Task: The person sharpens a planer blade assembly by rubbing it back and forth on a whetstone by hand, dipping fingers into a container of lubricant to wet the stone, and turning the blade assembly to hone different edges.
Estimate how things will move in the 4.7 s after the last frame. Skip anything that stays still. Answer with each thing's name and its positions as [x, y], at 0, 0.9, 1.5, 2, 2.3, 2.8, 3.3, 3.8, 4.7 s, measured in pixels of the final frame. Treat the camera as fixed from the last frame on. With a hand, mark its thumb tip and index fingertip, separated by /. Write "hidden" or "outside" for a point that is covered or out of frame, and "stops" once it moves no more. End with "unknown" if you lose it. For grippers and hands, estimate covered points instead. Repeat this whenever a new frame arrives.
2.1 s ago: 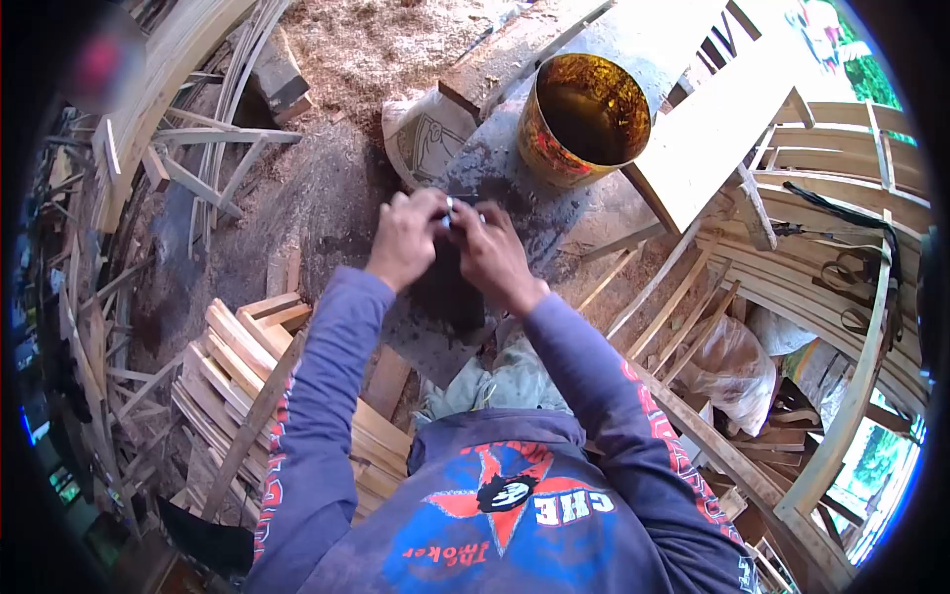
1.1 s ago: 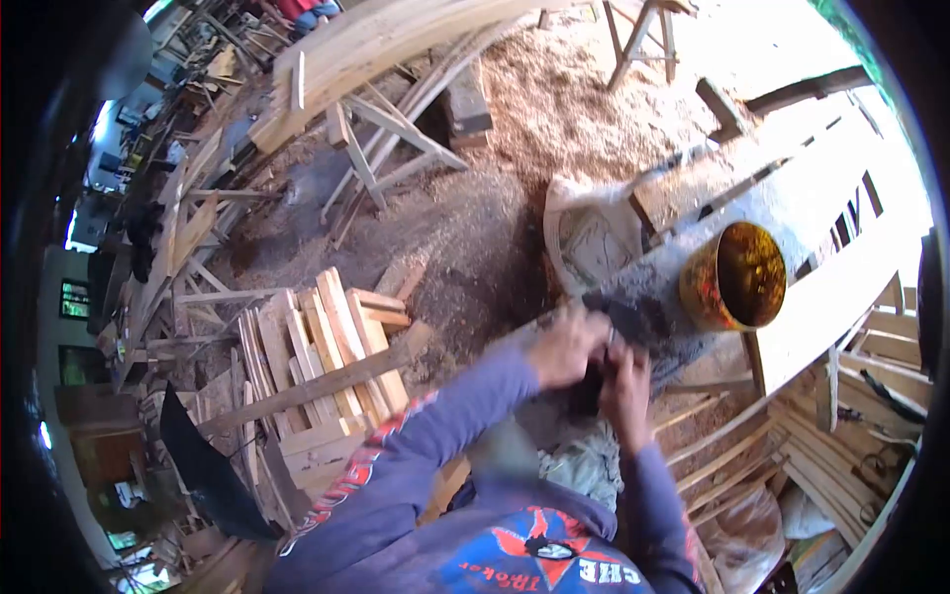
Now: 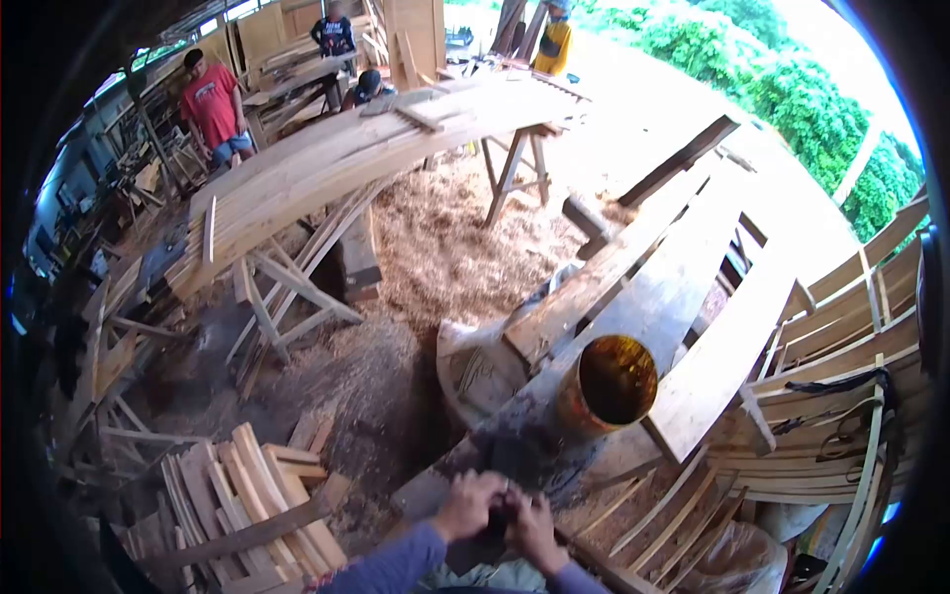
metal planer blade assembly: [502, 503] [502, 493] [505, 493] [503, 483] [509, 486] [502, 467] [500, 464] [499, 482] [487, 479]
left hand: [501, 500]/[504, 486] [493, 501]/[504, 491] [498, 500]/[505, 491] [492, 488]/[499, 470] [495, 497]/[506, 474] [489, 481]/[500, 461] [484, 479]/[492, 461] [481, 493]/[489, 479] [490, 497]/[487, 477]

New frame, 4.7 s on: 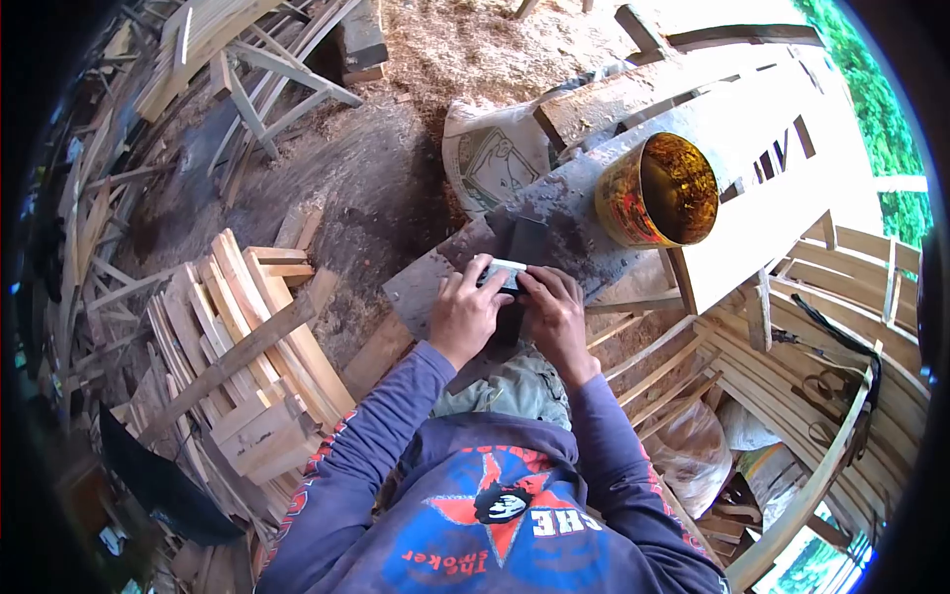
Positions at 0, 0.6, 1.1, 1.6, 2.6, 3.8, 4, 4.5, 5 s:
metal planer blade assembly: [503, 275] [515, 299] [521, 256] [524, 250] [532, 254] [527, 261] [524, 249] [522, 283] [530, 289]
left hand: [504, 299]/[504, 272] [510, 324]/[511, 296] [510, 287]/[520, 260] [509, 275]/[521, 251] [512, 271]/[527, 254] [506, 285]/[519, 262] [509, 269]/[517, 243] [511, 303]/[523, 284] [507, 306]/[527, 286]
right hand: [525, 300]/[525, 275] [536, 316]/[522, 296] [536, 289]/[524, 262] [540, 278]/[531, 255] [544, 289]/[537, 262] [542, 287]/[533, 269] [540, 274]/[529, 253] [536, 307]/[531, 288] [537, 323]/[540, 296]

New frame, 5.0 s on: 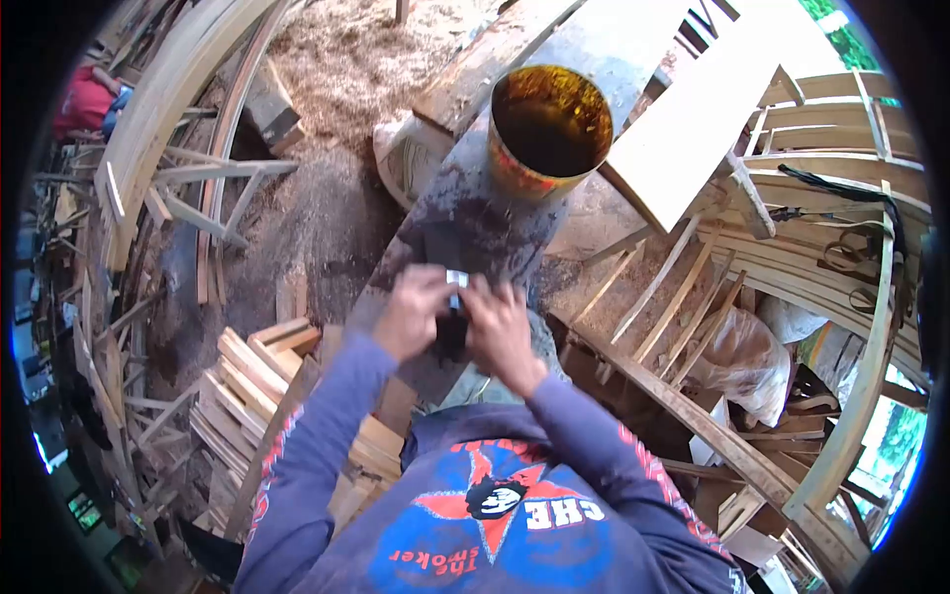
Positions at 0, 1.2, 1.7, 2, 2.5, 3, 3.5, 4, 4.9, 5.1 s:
metal planer blade assembly: [456, 285] [441, 291] [432, 281] [420, 267] [432, 271] [440, 282] [439, 262] [464, 293] [429, 263] [433, 255]
left hand: [443, 309]/[453, 283] [429, 307]/[435, 285] [658, 385]/[724, 303] [421, 312]/[415, 289] [413, 291]/[403, 268] [405, 272]/[395, 254] [436, 271]/[425, 245] [456, 299]/[452, 278] [444, 276]/[406, 224] [440, 265]/[407, 214]
right hand: [474, 315]/[464, 289] [457, 323]/[453, 292] [453, 323]/[451, 295] [433, 293]/[436, 262] [442, 293]/[446, 263] [444, 303]/[440, 272] [445, 293]/[441, 258] [453, 303]/[445, 265] [451, 291]/[444, 255] [449, 292]/[445, 270]

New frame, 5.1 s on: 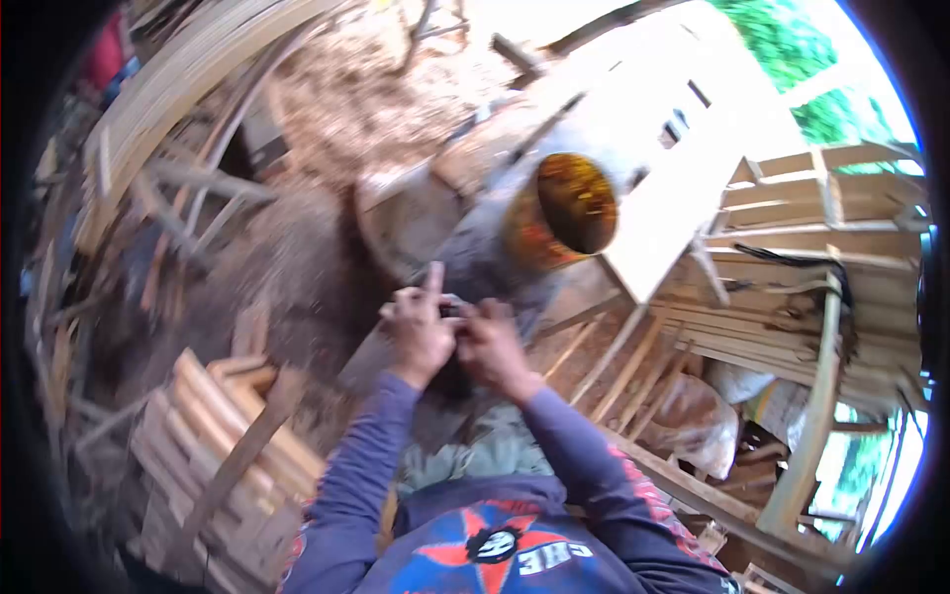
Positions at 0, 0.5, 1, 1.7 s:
metal planer blade assembly: [451, 309] [440, 291] [457, 337] [450, 317]
left hand: [456, 318]/[434, 266] [607, 294]/[625, 227] [366, 348]/[360, 333] [444, 337]/[449, 302]
right hand: [463, 345]/[461, 324] [461, 331]/[460, 301] [463, 358]/[466, 325] [449, 333]/[449, 300]

